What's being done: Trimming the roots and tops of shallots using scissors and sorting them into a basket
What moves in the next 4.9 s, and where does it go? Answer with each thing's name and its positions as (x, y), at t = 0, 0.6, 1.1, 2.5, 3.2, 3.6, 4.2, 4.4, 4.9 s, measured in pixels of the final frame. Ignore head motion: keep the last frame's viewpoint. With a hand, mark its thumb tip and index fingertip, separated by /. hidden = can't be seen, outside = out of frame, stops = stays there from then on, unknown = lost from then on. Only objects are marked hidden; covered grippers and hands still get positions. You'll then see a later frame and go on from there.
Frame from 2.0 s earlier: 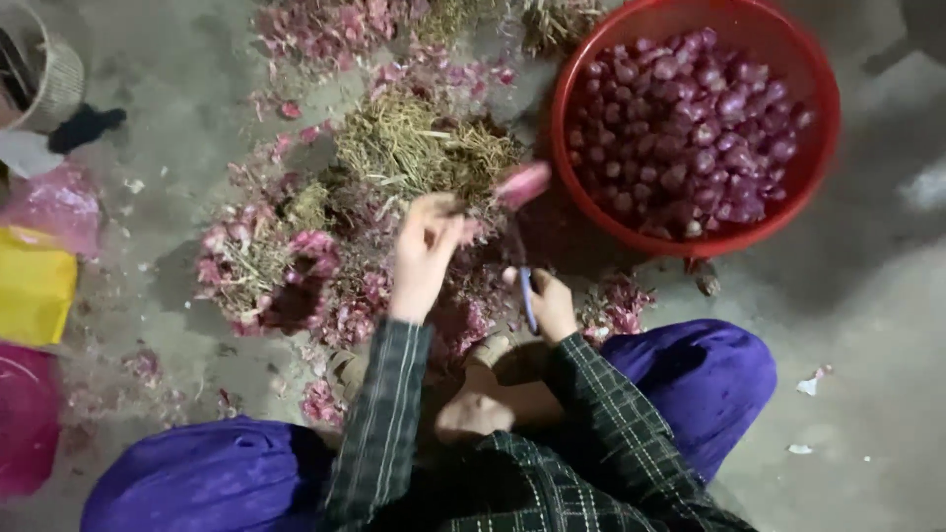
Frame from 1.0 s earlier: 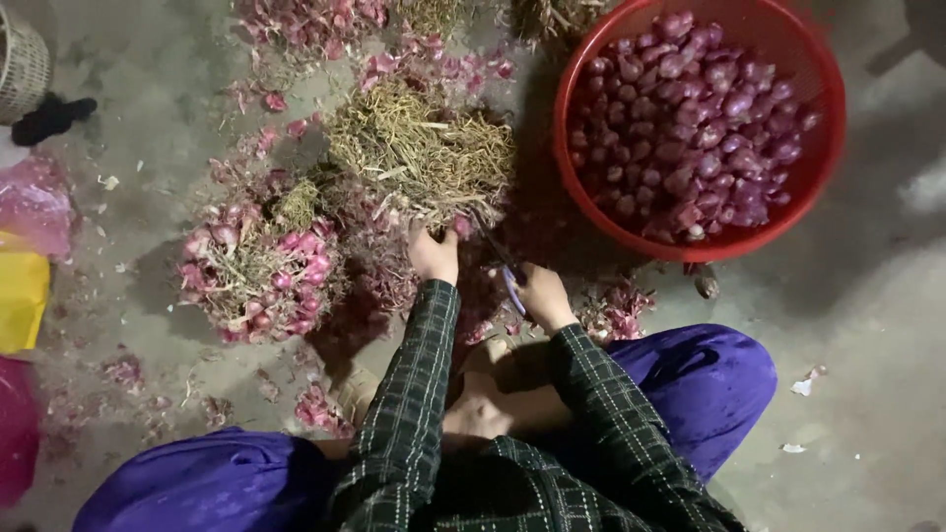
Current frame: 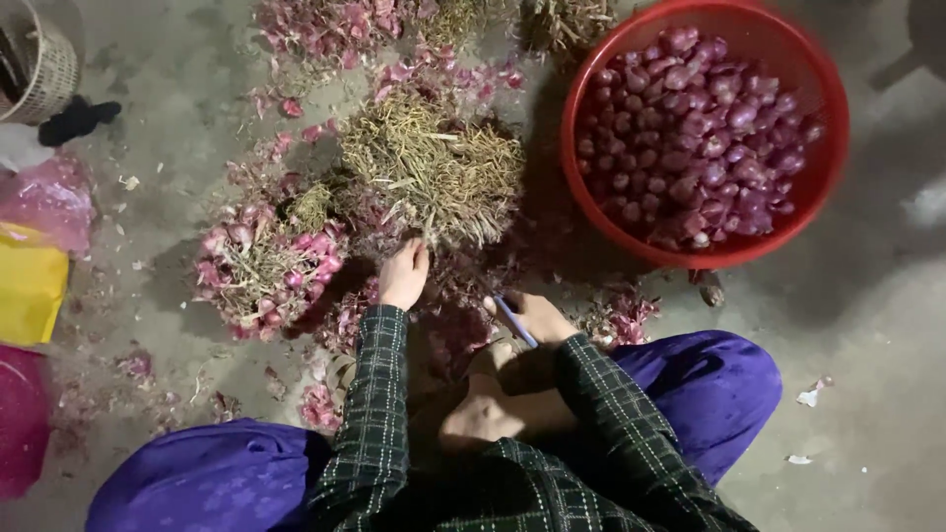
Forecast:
scissors with lavender handles: (495, 299) (485, 282) (462, 298) (501, 263) (504, 260) (506, 280) (419, 286) (424, 218) (426, 184)
small purple shallot: (436, 240) (406, 248) (398, 274) (469, 313) (460, 303) (474, 315) (426, 339) (372, 300) (395, 251)
left hand: (424, 252)/(422, 248) (421, 250)/(416, 239) (401, 274)/(396, 261) (466, 320)/(470, 309) (460, 310)/(459, 293) (470, 326)/(468, 314) (430, 358)/(428, 326) (376, 314)/(377, 283) (394, 266)/(396, 236)
right hand: (490, 309)/(502, 313) (484, 309)/(494, 300) (471, 333)/(490, 302) (466, 315)/(474, 295) (465, 321)/(475, 295) (478, 335)/(483, 305) (435, 360)/(439, 313) (437, 300)/(439, 254) (393, 253)/(401, 235)

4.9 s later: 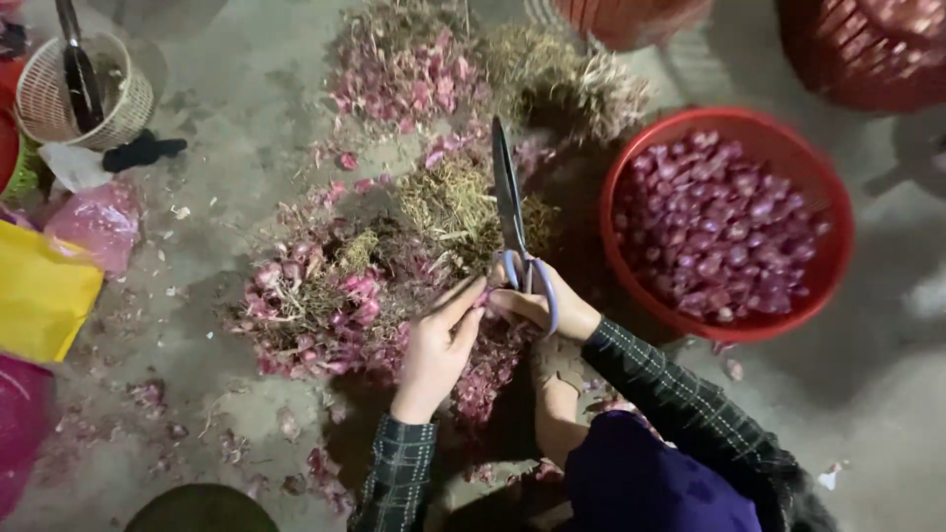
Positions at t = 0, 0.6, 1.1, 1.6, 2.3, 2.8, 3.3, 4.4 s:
scissors with lavender handles: (517, 241) (527, 264) (521, 286) (526, 281) (527, 280) (559, 274) (555, 273) (531, 334)
small purple shallot: (483, 300) (493, 294) (495, 301) (498, 307) (503, 316) (491, 317) (496, 322) (464, 297)
left hand: (480, 313)/(486, 286) (486, 302)/(490, 284) (496, 309)/(497, 289) (502, 314)/(494, 300) (499, 330)/(502, 313) (498, 328)/(495, 304) (504, 336)/(501, 314) (466, 303)/(460, 293)
right hand: (483, 301)/(488, 286) (492, 307)/(504, 288) (507, 326)/(519, 297) (505, 329)/(515, 305) (514, 325)/(512, 304) (524, 304)/(530, 290) (512, 313)/(523, 304) (538, 364)/(548, 354)

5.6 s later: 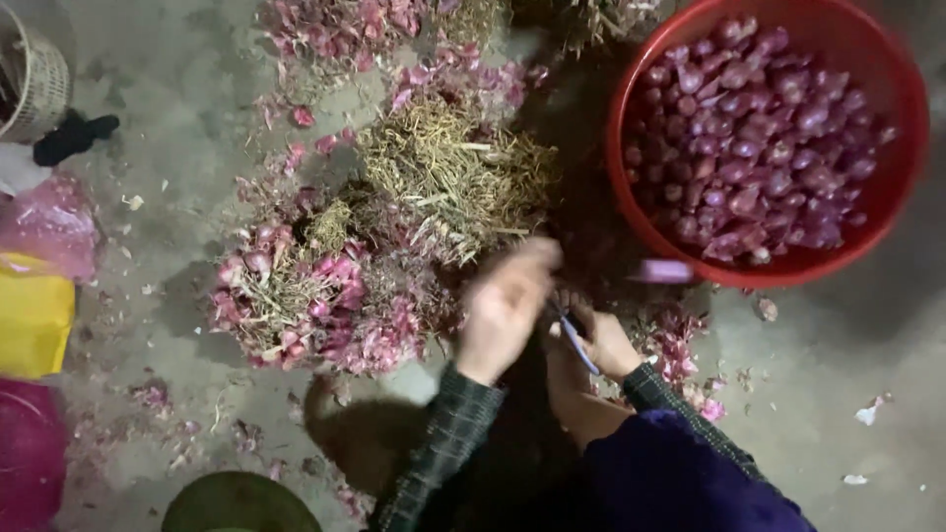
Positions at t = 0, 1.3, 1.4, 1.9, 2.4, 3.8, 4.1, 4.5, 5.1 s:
scissors with lavender handles: (562, 318) (542, 319) (533, 317) (535, 300) (516, 302) (557, 264) (560, 270) (554, 273) (709, 253)
round purple shallot: hidden (465, 276) (464, 277) (443, 268) (462, 268) (508, 303) (520, 308) (525, 322) hidden
left hand: (548, 284)/(546, 249) (466, 284)/(463, 273) (468, 285)/(465, 273) (456, 275)/(451, 263) (451, 275)/(463, 271) (491, 307)/(498, 297) (506, 322)/(521, 298) (515, 321)/(524, 318) (456, 239)/(432, 234)
right hand: (560, 340)/(567, 312) (542, 338)/(557, 323) (535, 330)/(545, 329) (537, 331)/(549, 320) (524, 336)/(542, 303) (515, 316)/(526, 292) (523, 326)/(534, 308) (526, 329)/(537, 317) (680, 267)/(706, 254)

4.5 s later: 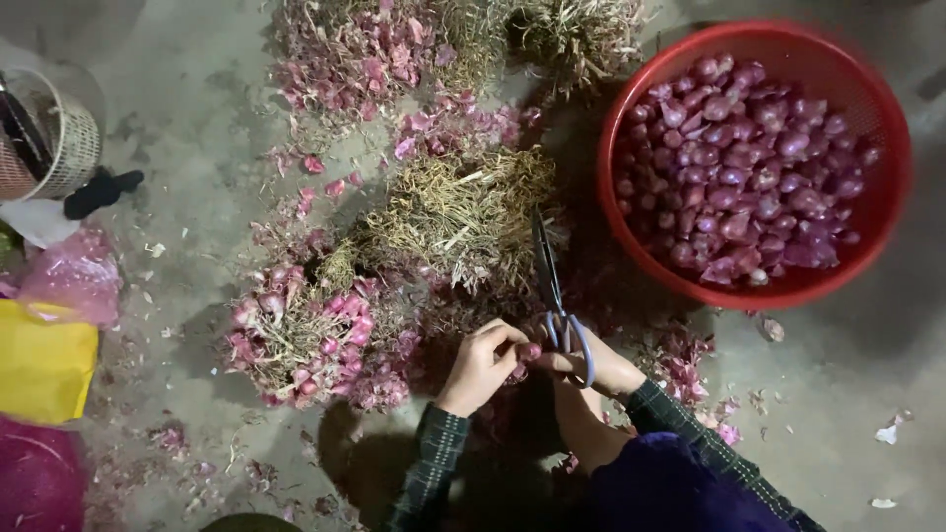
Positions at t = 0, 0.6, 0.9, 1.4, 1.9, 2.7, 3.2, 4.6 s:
scissors with lavender handles: (556, 303) (708, 279) (529, 325) (527, 327) (516, 317) (479, 340) (537, 316) (559, 283)
pink shallot: hidden hidden (449, 283) (445, 293) (450, 298) (480, 320) (502, 337) (520, 319)
left hand: (519, 351)/(528, 347) (460, 269)/(437, 264) (465, 287)/(456, 281) (447, 292)/(448, 286) (452, 305)/(452, 296) (493, 337)/(487, 319) (502, 338)/(488, 332) (507, 337)/(511, 309)
right hand: (530, 360)/(540, 346) (680, 294)/(706, 280) (538, 346)/(539, 322) (528, 339)/(536, 347) (520, 331)/(526, 339) (516, 352)/(508, 317) (513, 344)/(512, 329) (532, 330)/(533, 318)

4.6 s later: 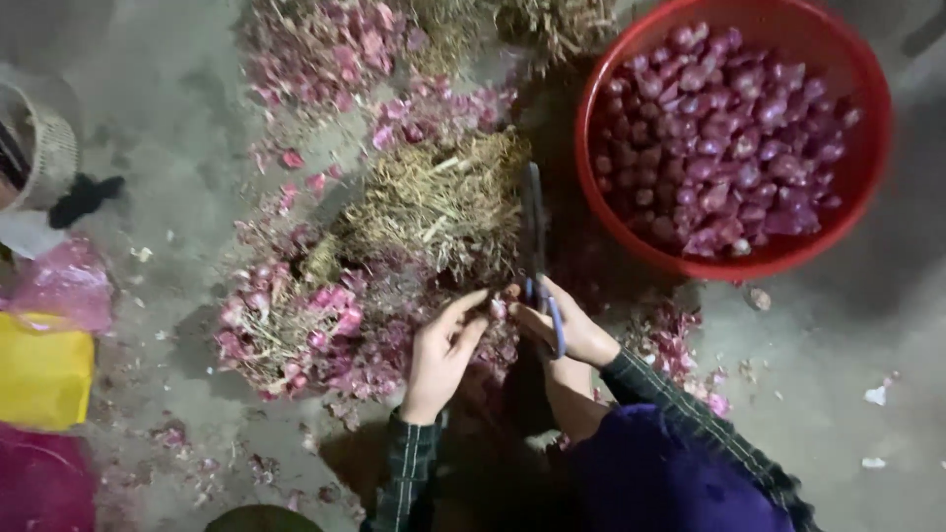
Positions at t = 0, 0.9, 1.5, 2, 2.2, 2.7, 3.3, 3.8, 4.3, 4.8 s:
scissors with lavender handles: (535, 269) (514, 273) (526, 299) (501, 320) (504, 324) (510, 311) (527, 280) (585, 272) (534, 322) (500, 334)
pink shallot: (497, 307) (489, 319) (398, 288) (436, 291) (436, 293) (453, 306) (475, 316) hidden hidden hidden
left hand: (484, 326)/(487, 298) (496, 334)/(490, 312) (403, 290)/(392, 266) (441, 301)/(429, 278) (444, 305)/(432, 286) (456, 313)/(447, 294) (484, 332)/(478, 298) (461, 314)/(461, 303) (446, 287)/(446, 289) (440, 312)/(434, 301)
right hand: (510, 318)/(511, 305) (502, 325)/(507, 282) (527, 331)/(528, 297) (510, 357)/(523, 317) (514, 363)/(529, 329) (505, 351)/(526, 334) (505, 313)/(506, 326) (576, 300)/(571, 274) (547, 326)/(543, 320) (508, 353)/(525, 344)

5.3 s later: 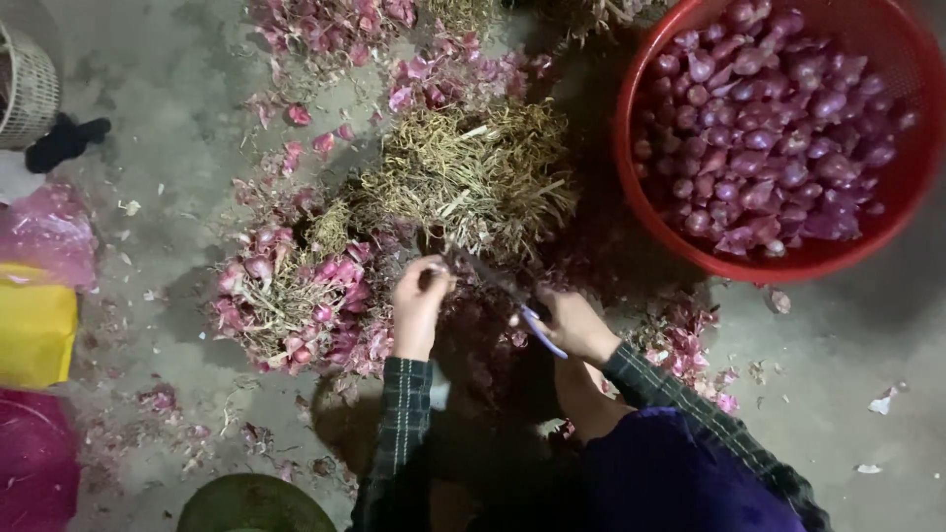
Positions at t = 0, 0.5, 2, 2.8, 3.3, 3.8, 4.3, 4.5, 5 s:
scissors with lavender handles: (514, 299) (505, 299) (530, 268) (548, 259) (531, 265) (541, 268) (536, 275) (531, 280) (524, 295)
reddish shallot: (439, 272) (447, 271) (494, 310) (506, 315) (506, 312) (510, 318) (520, 316) (526, 316) hidden
left hand: (450, 274)/(445, 264) (446, 283)/(442, 270) (485, 298)/(496, 304) (513, 328)/(512, 299) (509, 327)/(503, 309) (515, 332)/(509, 313) (523, 341)/(522, 311) (525, 344)/(519, 310) (519, 347)/(516, 328)
right hand: (531, 324)/(539, 313) (519, 333)/(535, 297) (510, 310)/(521, 317) (515, 316)/(523, 293) (513, 323)/(520, 302) (519, 316)/(519, 313) (531, 324)/(543, 318) stops

